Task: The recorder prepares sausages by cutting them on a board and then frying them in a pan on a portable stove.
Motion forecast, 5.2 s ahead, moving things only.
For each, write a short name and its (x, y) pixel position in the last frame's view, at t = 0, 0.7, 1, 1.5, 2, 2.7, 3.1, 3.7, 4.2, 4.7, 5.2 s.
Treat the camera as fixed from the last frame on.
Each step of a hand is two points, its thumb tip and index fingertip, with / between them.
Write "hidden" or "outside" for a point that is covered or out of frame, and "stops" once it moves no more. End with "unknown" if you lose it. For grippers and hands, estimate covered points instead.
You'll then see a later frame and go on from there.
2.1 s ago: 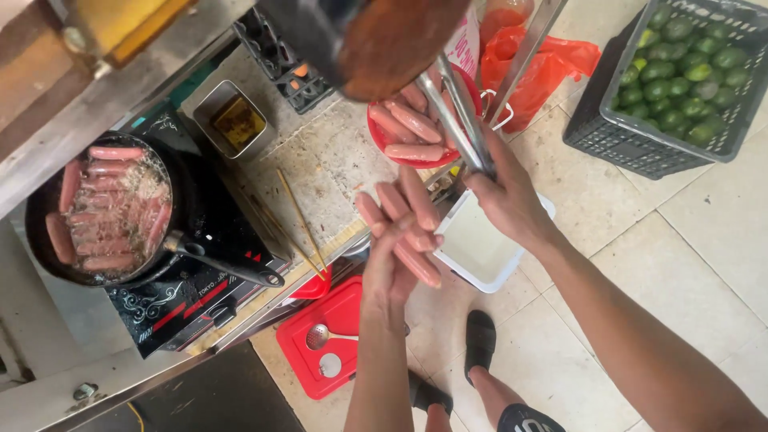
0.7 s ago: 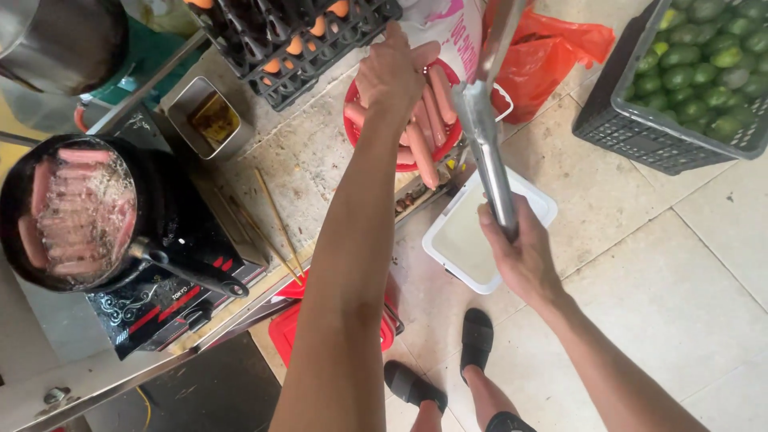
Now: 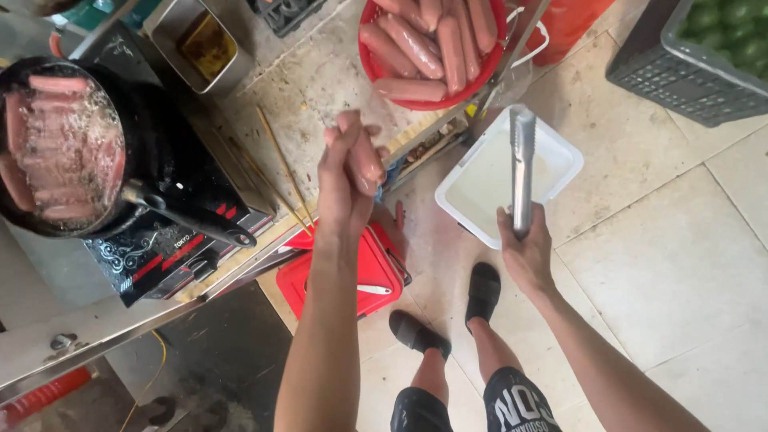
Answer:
metal tongs: (522, 168) (453, 234) (473, 246) (510, 282) (553, 319) (530, 329) (522, 332) (551, 343) (647, 319) (558, 341) (581, 347)
handful of pink sausages: (359, 151) (364, 214) (342, 232) (406, 310) (301, 196) (292, 192) (298, 206) hidden hidden hidden hidden
pink sausage: (400, 216) (416, 263) (421, 280) (430, 304) (335, 213) hidden hidden hidden hidden hidden hidden
red plastic bag: (570, 24) (570, 24) (570, 24) (570, 24) (570, 24) (570, 24) (570, 24) (570, 24) (570, 24) (570, 24) (444, 273)
left hand: (351, 120)/(359, 120) (362, 224)/(363, 225) (349, 231)/(337, 224) (435, 318)/(409, 325) (339, 199)/(329, 214) (308, 184)/(305, 210) (315, 195)/(307, 230) (383, 189)/(372, 186) (421, 431)/(407, 411) (353, 265)/(337, 252) (438, 288)/(439, 292)
right hand: (498, 214)/(513, 211) (458, 270)/(466, 268) (478, 278)/(486, 283) (510, 323)/(513, 322) (553, 370)/(551, 366) (528, 383)/(528, 376) (521, 385)/(521, 378) (548, 405)/(545, 383) (623, 377)/(626, 370) (603, 365)/(599, 351) (622, 351)/(607, 332)

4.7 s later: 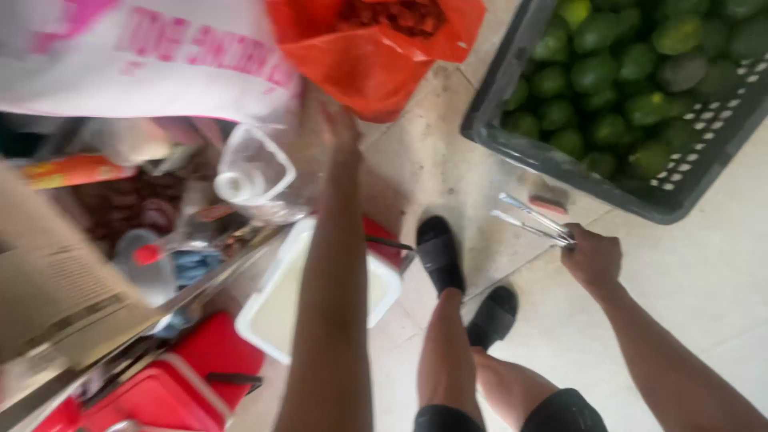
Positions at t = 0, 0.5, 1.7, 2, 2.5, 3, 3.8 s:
metal tongs: (536, 221) (561, 233) (695, 147) (753, 191) (460, 176) outside (470, 64)
pink sausage: (548, 205) hidden (610, 212) (667, 228) (438, 198) hidden hidden
pink sausage: hidden (309, 97) (513, 184) (639, 234) (397, 186) (324, 49) hidden
red plastic bag: (374, 48) (429, 90) (705, 32) stops
left hand: (342, 116)/(329, 104) (414, 123)/(417, 134) (521, 191)/(516, 187) (649, 258)/(627, 231) (410, 192)/(402, 190) (329, 58)/(329, 58) outside
right hand: (576, 246)/(575, 233) (602, 239)/(589, 217) (631, 239)/(583, 195) (666, 267)/(664, 245) (451, 220)/(478, 227) (389, 3)/outside (441, 99)/(448, 95)

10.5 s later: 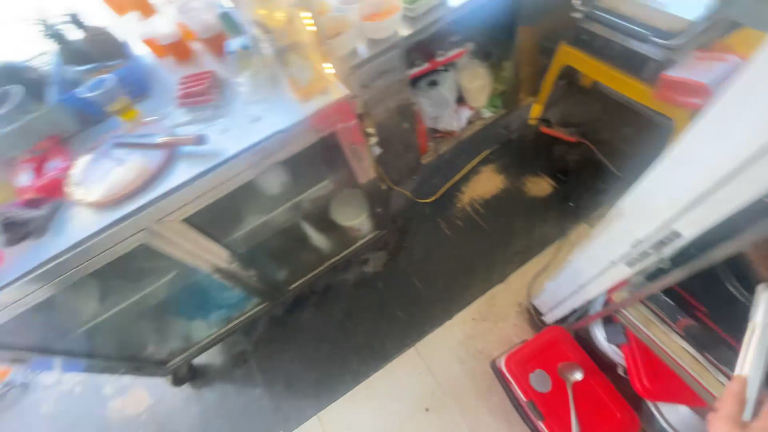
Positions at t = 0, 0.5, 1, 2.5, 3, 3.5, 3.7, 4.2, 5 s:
metal tongs: (754, 348) (318, 129) (225, 109) (186, 108) stops
dark patterned cloth: (26, 223) (26, 223) (26, 223) (113, 180) (241, 216) (275, 228) (230, 212) (250, 158) (163, 146)
right hand: (743, 377)/(747, 376) (333, 151)/(341, 140) (236, 115)/(245, 106) (132, 166)/(133, 158) (291, 178)/(298, 176) (254, 186)/(259, 184) (242, 180)/(251, 179) (266, 172)/(278, 164) (141, 156)/(165, 138)

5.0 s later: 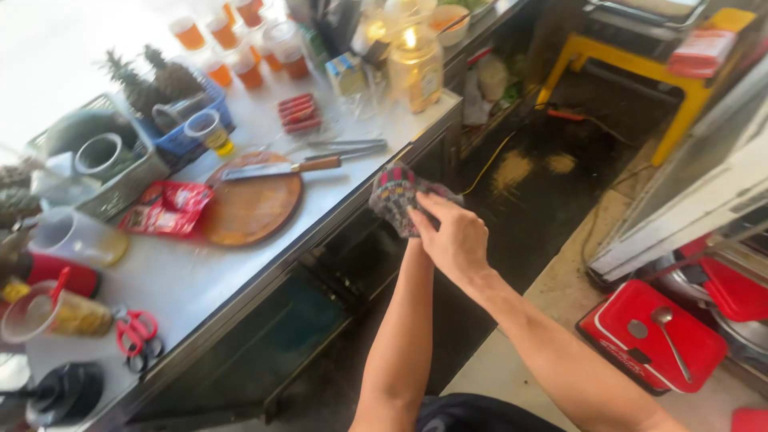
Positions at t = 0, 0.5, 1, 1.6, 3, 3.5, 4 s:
dark patterned cloth: (402, 198) (319, 218) (182, 276) hidden hidden hidden hidden
left hand: (402, 221)/(413, 200) (331, 223)/(319, 222) (180, 257)/(154, 268) (461, 221)/(461, 214) (633, 273)/(627, 267) outside outside
right hand: (410, 214)/(422, 190) (331, 233)/(332, 225) (387, 239)/(382, 223) (666, 234)/(657, 226) outside outside (501, 367)/(464, 357)

